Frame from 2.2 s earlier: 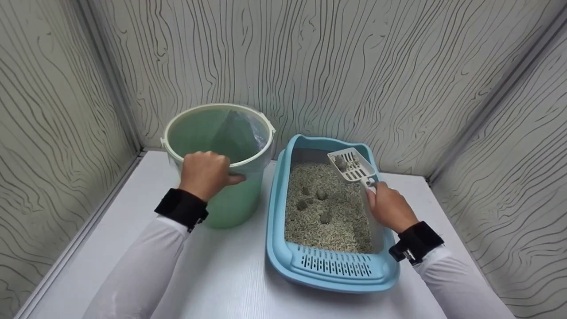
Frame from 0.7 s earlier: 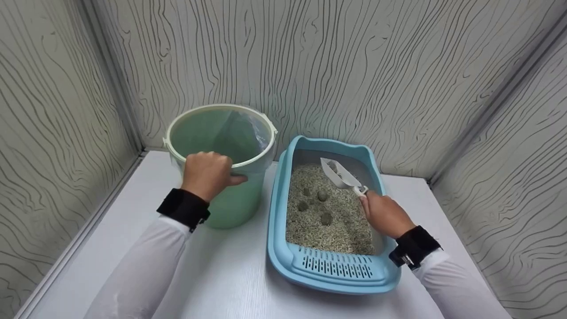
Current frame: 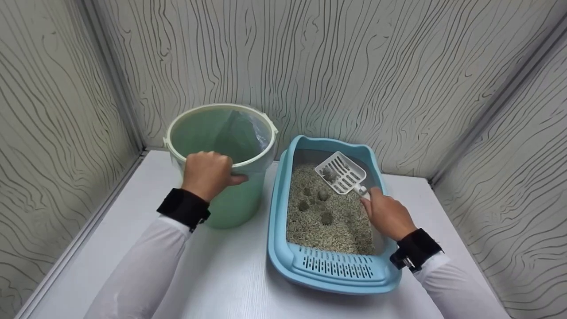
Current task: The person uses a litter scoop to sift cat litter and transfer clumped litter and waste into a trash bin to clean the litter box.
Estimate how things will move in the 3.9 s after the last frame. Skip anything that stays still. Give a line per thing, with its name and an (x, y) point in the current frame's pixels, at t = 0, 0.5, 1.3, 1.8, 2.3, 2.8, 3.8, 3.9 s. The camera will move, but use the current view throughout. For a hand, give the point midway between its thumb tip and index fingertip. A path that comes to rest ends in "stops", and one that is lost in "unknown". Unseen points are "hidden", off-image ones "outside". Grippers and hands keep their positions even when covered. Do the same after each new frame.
white slotted litter scoop: (344, 175) (343, 176) (334, 187) (343, 177) (342, 177) (341, 177) (332, 156) hidden
grey litter clump: (329, 175) (329, 177) (324, 180) (341, 166) (335, 184) (330, 180) (320, 159) hidden
right hand: (373, 208) (373, 207) (366, 216) (371, 208) (370, 208) (370, 207) (362, 185) unknown

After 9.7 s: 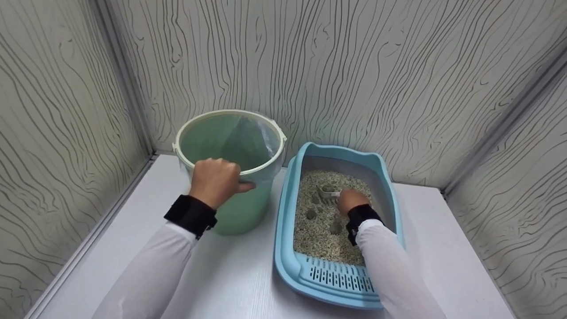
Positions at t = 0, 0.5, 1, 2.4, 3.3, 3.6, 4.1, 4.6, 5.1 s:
white slotted litter scoop: (331, 195) (337, 188) (352, 180) (357, 175) (345, 183) (350, 185) (351, 181) (348, 182) (343, 163)
grey litter clump: (329, 188) (333, 183) (343, 176) (348, 174) (341, 178) (344, 181) (344, 182) (342, 192) (337, 172)
right hand: (347, 210) (358, 208) (374, 206) (382, 207) (376, 219) (379, 218) (379, 213) (377, 213) (371, 194)

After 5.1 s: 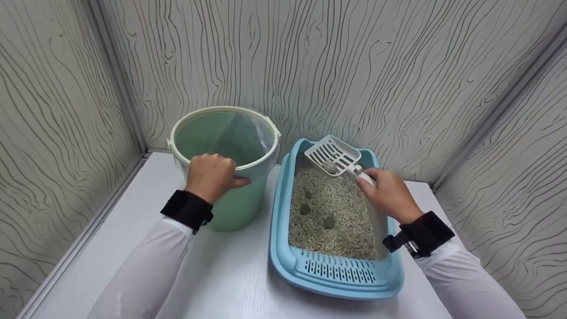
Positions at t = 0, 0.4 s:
white slotted litter scoop: (336, 158) (296, 121)
grey litter clump: (330, 167) (290, 131)
right hand: (363, 187) (325, 152)

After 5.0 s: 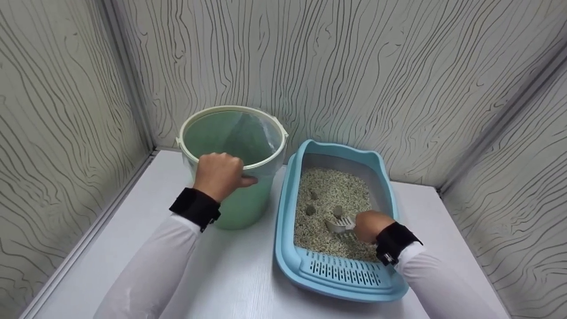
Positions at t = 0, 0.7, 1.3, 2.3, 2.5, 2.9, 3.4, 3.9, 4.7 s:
white slotted litter scoop: (342, 225) (339, 206) (335, 197) (336, 191) (338, 190) (345, 186) (351, 184) (348, 175) (349, 175)
grey litter clump: (338, 211) (341, 195) (340, 188) (341, 183) (344, 182) (345, 181) (347, 178) (345, 168) (344, 169)
right hand: (369, 241) (358, 223) (349, 216) (350, 209) (353, 209) (361, 208) (371, 217) stops

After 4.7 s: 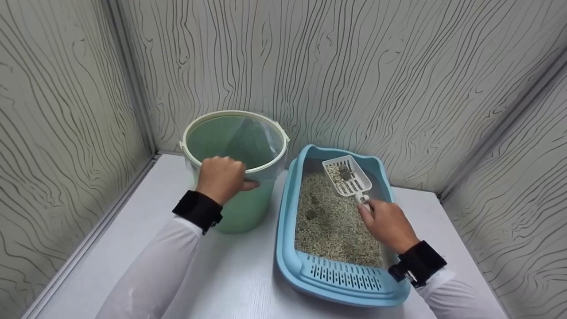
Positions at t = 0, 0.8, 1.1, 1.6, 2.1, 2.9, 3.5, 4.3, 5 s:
white slotted litter scoop: (349, 179) (354, 190) (342, 200) (343, 200) (347, 193) (350, 193) (336, 206) (341, 201) (345, 191)
grey litter clump: (345, 174) (346, 187) (335, 196) (337, 197) (343, 190) (340, 194) (328, 204) (331, 200) (335, 190)
right hand: (369, 219) (377, 230) (372, 238) (370, 239) (374, 234) (375, 232) (367, 243) (371, 238) (374, 228)

